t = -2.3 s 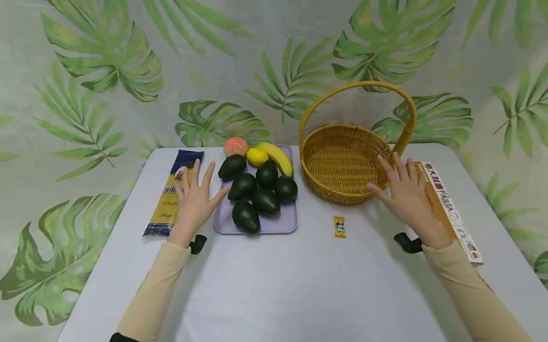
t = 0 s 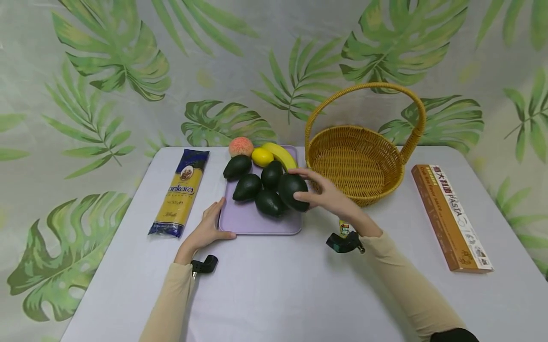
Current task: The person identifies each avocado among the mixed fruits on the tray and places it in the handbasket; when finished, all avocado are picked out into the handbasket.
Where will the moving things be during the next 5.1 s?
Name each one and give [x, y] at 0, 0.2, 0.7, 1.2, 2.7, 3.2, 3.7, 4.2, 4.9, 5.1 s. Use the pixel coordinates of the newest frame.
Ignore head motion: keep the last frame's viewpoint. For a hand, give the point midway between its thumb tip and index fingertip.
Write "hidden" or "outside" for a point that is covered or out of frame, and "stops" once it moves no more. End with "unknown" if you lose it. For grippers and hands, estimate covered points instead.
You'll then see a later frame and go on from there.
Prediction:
dark green avocado: [294, 192] [328, 169] [346, 148] [337, 145] [347, 163] stops
dark green avocado: [270, 203] [270, 203] [270, 203] [270, 203] [270, 203] [270, 203] [270, 202] [268, 203] [300, 184] [325, 172]
right hand: [296, 183] [331, 160] [349, 138] [338, 136] [346, 149] [307, 178] [272, 197] [265, 203] [304, 176] [329, 164]

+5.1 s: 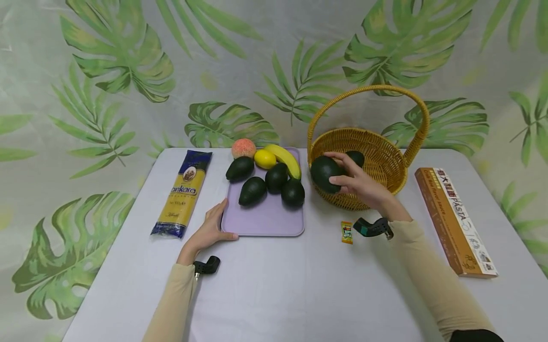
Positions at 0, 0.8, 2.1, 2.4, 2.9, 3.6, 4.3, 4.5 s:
dark green avocado: [327, 174] [355, 143] [328, 155] stops
dark green avocado: [293, 193] [293, 193] [293, 193] [293, 193] [293, 193] [292, 194] [306, 188] [339, 174]
right hand: [331, 166] [359, 134] [345, 146] [339, 157] [315, 178] [290, 186] [309, 181] [341, 167]

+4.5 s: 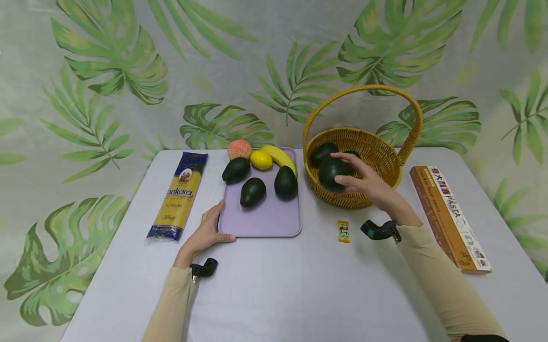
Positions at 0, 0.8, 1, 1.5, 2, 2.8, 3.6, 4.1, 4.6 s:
dark green avocado: [335, 174] [378, 157] [373, 155] [370, 162] stops
dark green avocado: [286, 182] [286, 182] [286, 182] [286, 182] [286, 182] [286, 182] [281, 183] [292, 180] [333, 163]
right hand: [336, 167] [374, 151] [369, 149] [369, 158] [359, 159] [286, 182] [276, 180] [288, 176] [333, 159]

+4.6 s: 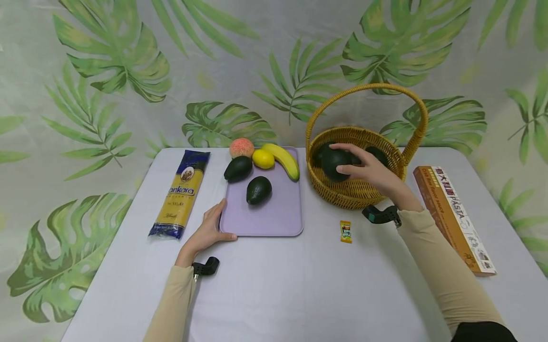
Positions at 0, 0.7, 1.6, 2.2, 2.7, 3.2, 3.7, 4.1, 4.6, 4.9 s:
dark green avocado: [337, 163] [336, 171] [327, 173] stops
dark green avocado: [259, 190] [259, 190] [259, 190] [259, 190] [259, 190] [257, 192] [264, 189] [297, 177] [359, 173] [367, 175]
right hand: [336, 158] [332, 164] [340, 164] [295, 181] [265, 181] [252, 182] [260, 181] [296, 169] [358, 165] [364, 167]

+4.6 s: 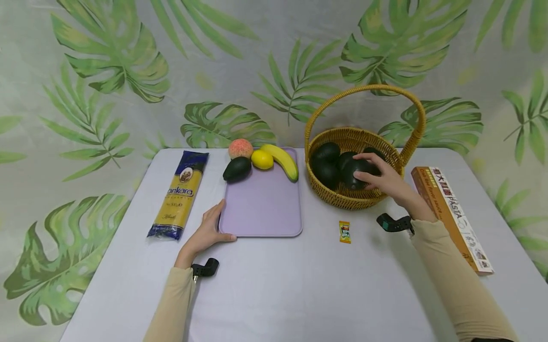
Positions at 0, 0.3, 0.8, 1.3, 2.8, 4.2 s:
dark green avocado: [358, 174] [366, 175] [354, 186] stops
dark green avocado: [237, 169] [237, 169] [237, 169] [237, 169] [237, 171] [348, 168]
right hand: [357, 165] [362, 167] [361, 174] [348, 166] [240, 163] [350, 162]

